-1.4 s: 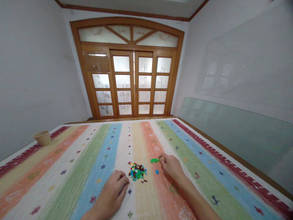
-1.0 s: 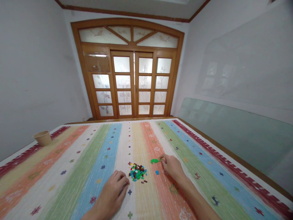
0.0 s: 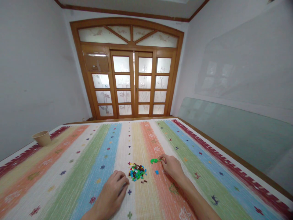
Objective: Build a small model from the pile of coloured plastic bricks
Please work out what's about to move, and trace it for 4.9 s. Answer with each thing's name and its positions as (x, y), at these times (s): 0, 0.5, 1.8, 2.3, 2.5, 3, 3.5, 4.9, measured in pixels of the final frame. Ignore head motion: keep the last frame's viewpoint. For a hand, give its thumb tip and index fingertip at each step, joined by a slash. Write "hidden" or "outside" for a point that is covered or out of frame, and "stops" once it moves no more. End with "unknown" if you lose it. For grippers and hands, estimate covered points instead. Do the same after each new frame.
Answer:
right hand: (163, 161)/(160, 159) (163, 160)/(160, 159) (162, 160)/(161, 161) (162, 160)/(160, 160) (162, 160)/(160, 160) (162, 160)/(159, 160) (162, 161)/(159, 160) (150, 171)/(147, 171)

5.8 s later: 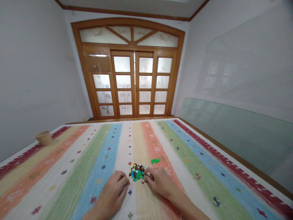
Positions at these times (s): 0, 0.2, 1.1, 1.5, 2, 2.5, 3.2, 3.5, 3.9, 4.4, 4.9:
small green brick: hidden hidden hidden hidden hidden hidden (139, 179) (139, 178) (144, 170) (149, 165) (157, 159)
right hand: (147, 178)/(144, 177) (147, 178)/(144, 178) (143, 182)/(140, 179) (143, 182)/(140, 181) (143, 182)/(141, 181) (141, 183)/(140, 179) (141, 181)/(139, 183) (142, 180)/(140, 181) (146, 173)/(144, 173) (152, 167)/(149, 167) (159, 161)/(157, 160)

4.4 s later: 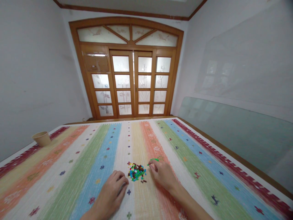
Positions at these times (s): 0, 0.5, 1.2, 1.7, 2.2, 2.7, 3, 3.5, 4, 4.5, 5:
small green brick: (148, 164) (156, 159) (158, 160) stops
right hand: (151, 166)/(148, 166) (159, 160)/(156, 160) (161, 161)/(158, 161) (162, 161)/(159, 161) (162, 161)/(159, 161) (162, 161)/(159, 161) (162, 161)/(160, 161) (161, 160)/(159, 160) (151, 169)/(148, 170) (145, 178)/(142, 180) (146, 178)/(142, 179)

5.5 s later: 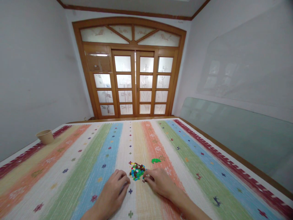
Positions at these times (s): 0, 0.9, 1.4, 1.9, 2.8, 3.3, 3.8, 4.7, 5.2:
small green brick: hidden hidden (143, 176) (143, 177) (148, 169) (154, 162) stops
right hand: (146, 179)/(143, 179) (145, 181)/(143, 179) (145, 180)/(143, 180) (145, 180)/(143, 181) (150, 171)/(147, 172) (157, 164)/(154, 163) (158, 164)/(155, 164) (158, 161)/(157, 162) (158, 166)/(155, 166)

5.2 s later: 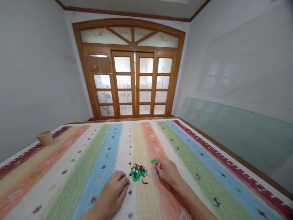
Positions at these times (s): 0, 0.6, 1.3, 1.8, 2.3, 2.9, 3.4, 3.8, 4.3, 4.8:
right hand: (158, 167)/(154, 166) (158, 165)/(155, 165) (158, 164)/(155, 165) (157, 164)/(154, 163) (150, 174)/(145, 174) (148, 178)/(144, 180) (147, 177)/(142, 175) (146, 180)/(144, 179) stops

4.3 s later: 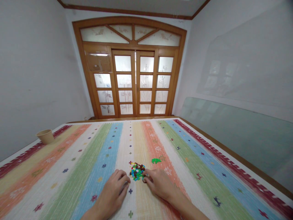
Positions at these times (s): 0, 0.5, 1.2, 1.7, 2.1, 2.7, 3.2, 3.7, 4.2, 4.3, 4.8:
small green brick: (142, 175) (142, 175) (148, 169) (156, 159) (161, 158) (162, 159) (161, 160) stops
right hand: (146, 179)/(143, 180) (145, 180)/(143, 179) (152, 172)/(147, 171) (159, 161)/(156, 160) (164, 158)/(162, 158) (166, 159)/(163, 160) (165, 160)/(163, 161) (166, 160)/(164, 162) (167, 160)/(164, 161) (167, 160)/(164, 161) (168, 158)/(165, 159)

